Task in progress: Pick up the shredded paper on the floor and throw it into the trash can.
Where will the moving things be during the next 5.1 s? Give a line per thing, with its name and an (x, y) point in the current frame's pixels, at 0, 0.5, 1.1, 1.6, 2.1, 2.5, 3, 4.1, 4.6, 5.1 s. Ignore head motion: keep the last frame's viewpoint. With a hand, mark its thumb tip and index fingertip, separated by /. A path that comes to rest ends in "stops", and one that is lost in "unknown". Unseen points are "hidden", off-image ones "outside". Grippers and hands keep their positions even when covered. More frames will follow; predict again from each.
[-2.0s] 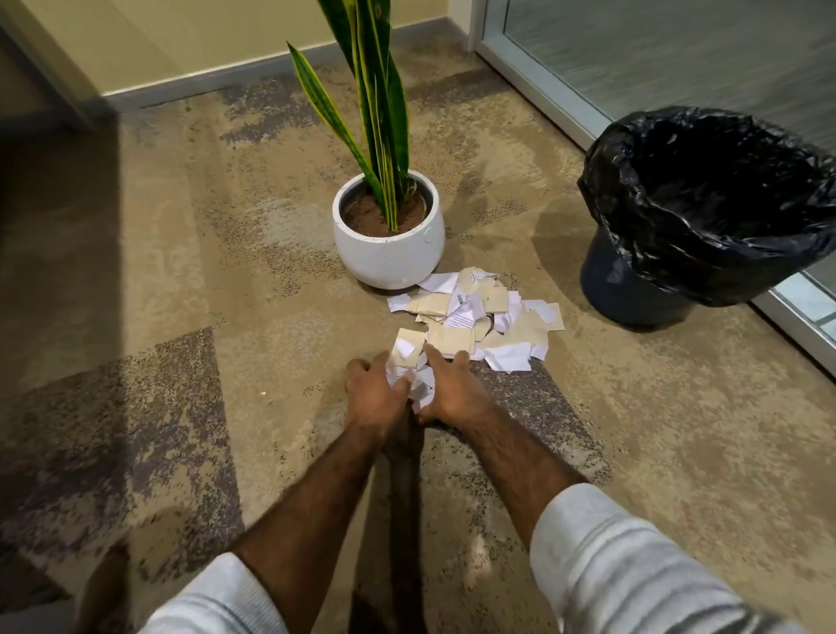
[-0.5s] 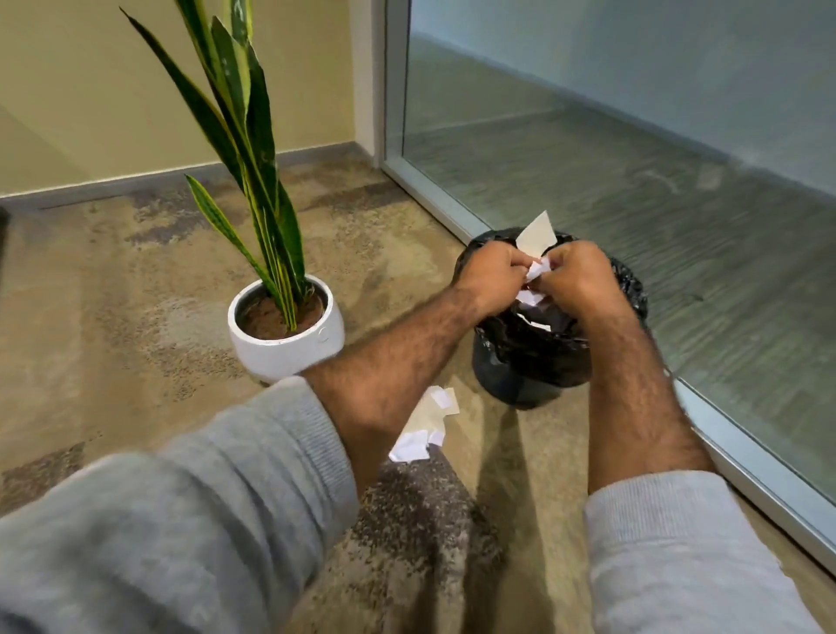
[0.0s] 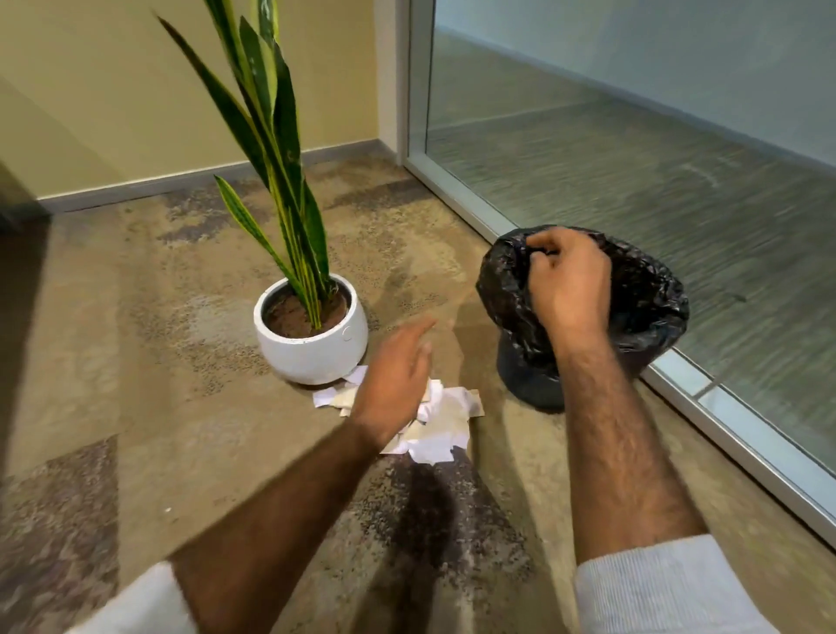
shredded paper scraps: (431, 418) (383, 410) (341, 445) (372, 451) (370, 462) (363, 460) (351, 413) (585, 257) (387, 483) (357, 468)
left hand: (427, 346)/(434, 319) (327, 437)/(298, 412) (325, 437)/(294, 407) (327, 441)/(301, 412) (334, 440)/(307, 421) (358, 456)/(365, 452) (336, 418)/(344, 406) (574, 263)/(575, 266) (410, 365)/(407, 347) (340, 462)/(319, 417)
right hand: (539, 256)/(527, 241) (378, 390)/(396, 378) (336, 430)/(351, 407) (436, 390)/(446, 385) (393, 443)/(434, 416) (361, 490)/(364, 448) (359, 427)/(349, 403) (579, 267)/(574, 255) (505, 235)/(499, 238) (382, 462)/(382, 418)

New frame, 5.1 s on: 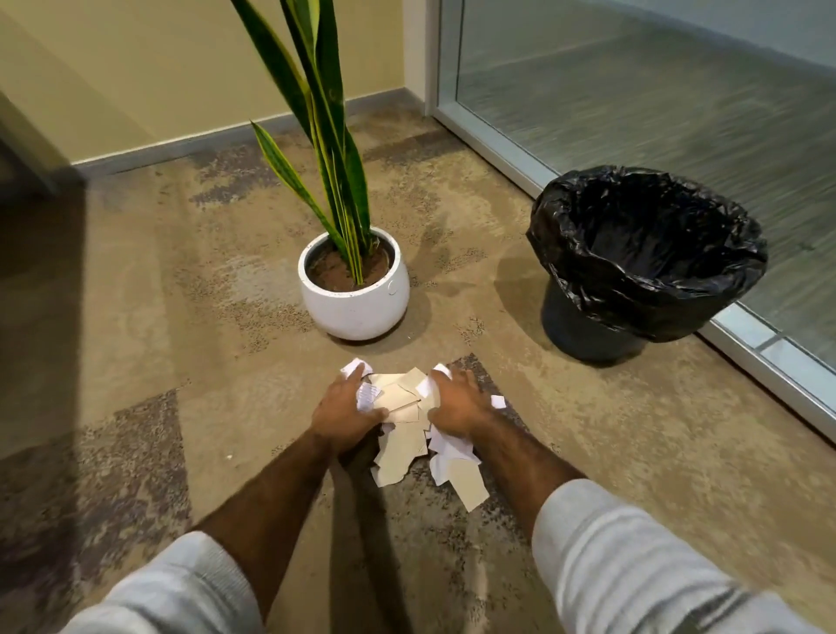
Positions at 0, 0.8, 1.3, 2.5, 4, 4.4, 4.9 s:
shredded paper scraps: (408, 418) (413, 427) (422, 428) (679, 117) (418, 408) (422, 406) (450, 315)
left hand: (388, 414)/(364, 371) (394, 411)/(382, 391) (421, 458)/(421, 444) (650, 180)/(667, 166) (409, 434)/(391, 387) (417, 437)/(420, 408) (440, 326)/(451, 302)
right hand: (430, 414)/(427, 373) (457, 416)/(454, 393) (418, 464)/(433, 431) (656, 183)/(661, 151) (418, 427)/(437, 393) (413, 427)/(408, 414) (446, 326)/(443, 309)

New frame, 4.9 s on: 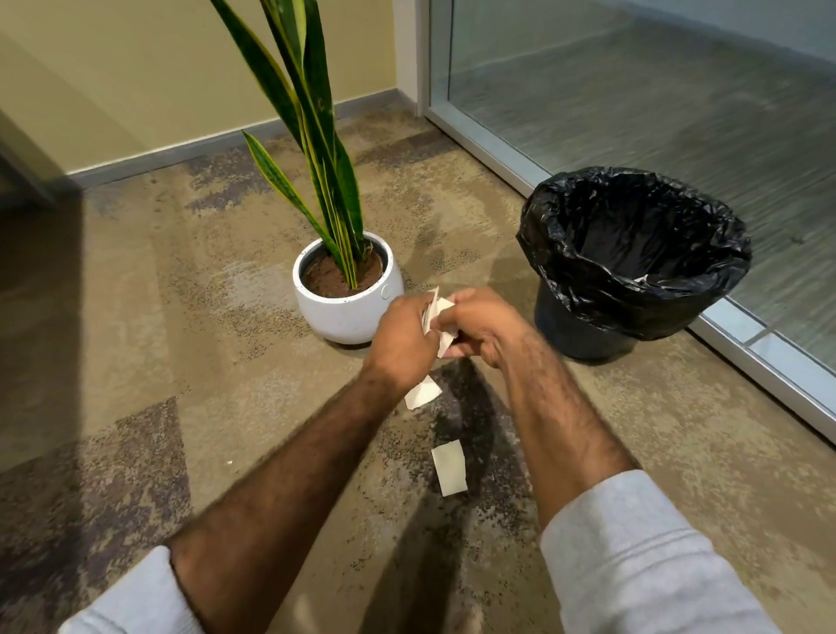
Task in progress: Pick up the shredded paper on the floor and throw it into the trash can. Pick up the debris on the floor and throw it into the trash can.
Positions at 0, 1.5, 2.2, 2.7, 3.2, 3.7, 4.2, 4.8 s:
shredded paper scraps: (439, 322) (427, 390) (437, 404) (627, 208) hidden hidden hidden hidden
left hand: (431, 331)/(441, 307) (420, 409)/(412, 378) (427, 399)/(435, 412) (379, 403)/(360, 379) (354, 421)/(321, 393) stops
right hand: (437, 330)/(434, 314) (442, 457)/(445, 435) (437, 398)/(440, 395) (621, 206)/(635, 178) (615, 190)/(630, 179) (415, 360)/(411, 361) (407, 341)/(407, 340) (393, 346)/(399, 343)

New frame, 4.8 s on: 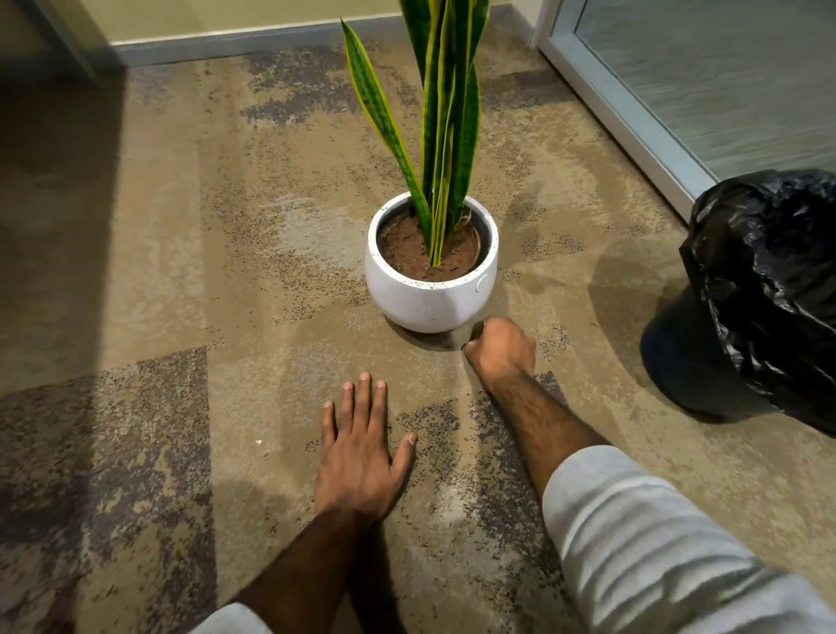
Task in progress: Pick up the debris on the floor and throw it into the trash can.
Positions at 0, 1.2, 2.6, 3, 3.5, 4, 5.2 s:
tiny white debris crumb: (259, 442) (259, 442) hidden hidden hidden outside hidden
small dark debris bit: (465, 346) outside hidden hidden hidden hidden hidden
left hand: (411, 431)/(374, 381) (411, 487)/(388, 430) (344, 517)/(332, 465) (349, 509)/(321, 448) (380, 497)/(344, 440) (428, 496)/(401, 431) (415, 503)/(392, 442)
right hand: (465, 342)/(473, 340) outside (278, 449)/(269, 447) (357, 409)/(356, 411) (505, 378)/(509, 389) outside (450, 502)/(472, 447)

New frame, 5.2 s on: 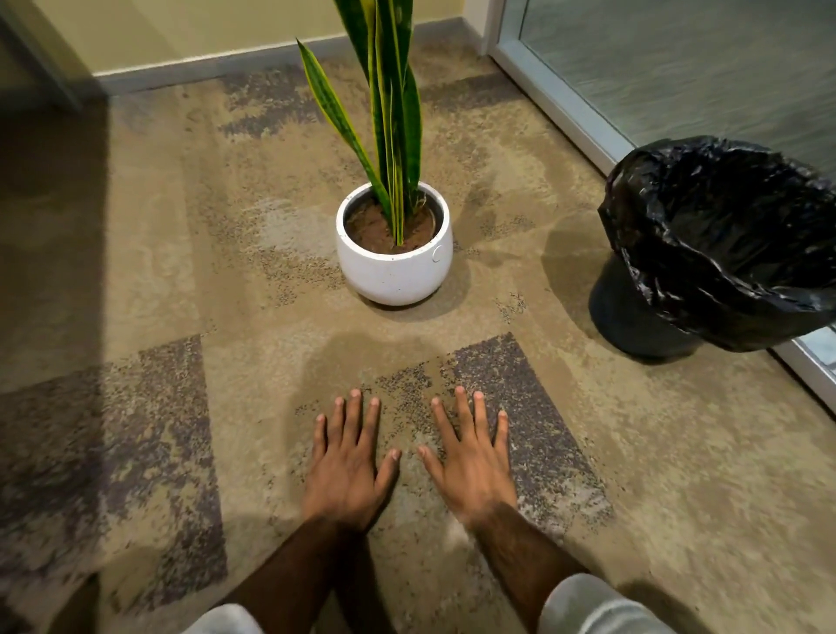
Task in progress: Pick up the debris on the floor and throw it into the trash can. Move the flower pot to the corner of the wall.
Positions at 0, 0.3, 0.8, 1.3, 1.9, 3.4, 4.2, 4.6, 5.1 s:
snake plant in white pot: (395, 243) (395, 243) (395, 243) (395, 243) (395, 243) (395, 228) outside outside outside
left hand: (394, 447)/(371, 397) (390, 444)/(367, 394) (345, 339)/(300, 314) (240, 76)/(247, 160) (331, 156)/(319, 170) (348, 226)/(364, 198) outside outside outside
right hand: (424, 443)/(441, 397) (420, 429)/(440, 377) (516, 307)/(550, 243) (524, 73)/(562, 101) (434, 178)/(467, 202) (430, 214)/(441, 210) outside outside outside

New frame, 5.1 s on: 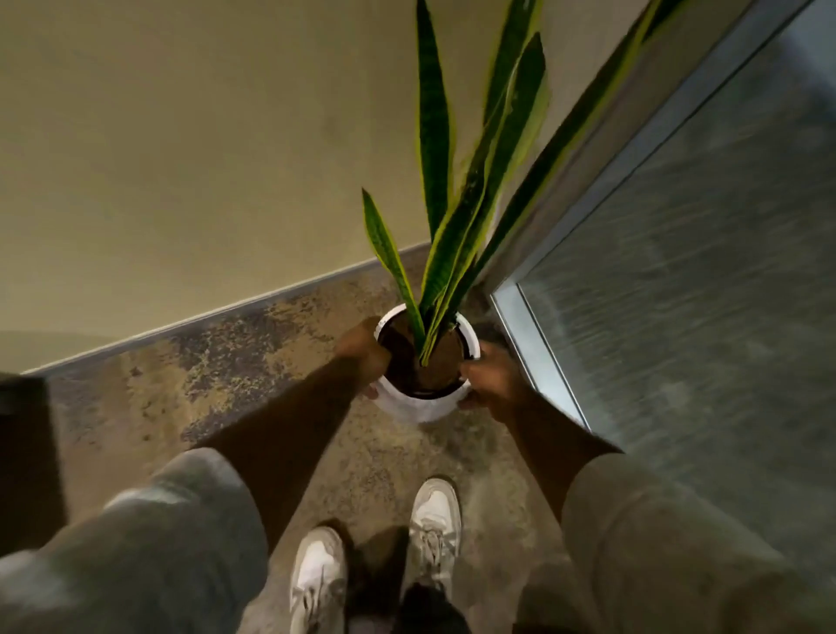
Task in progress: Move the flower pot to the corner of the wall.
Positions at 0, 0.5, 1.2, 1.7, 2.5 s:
snake plant in white pot: (425, 361) (438, 310) (433, 299) (429, 300) (432, 290)
left hand: (390, 356)/(397, 330) (408, 312)/(408, 286) (408, 300)/(409, 271) (404, 299)/(405, 273) (413, 329)/(393, 288)
right hand: (461, 370)/(452, 355) (460, 315)/(465, 297) (455, 304)/(463, 291) (452, 302)/(455, 289) (441, 336)/(463, 306)

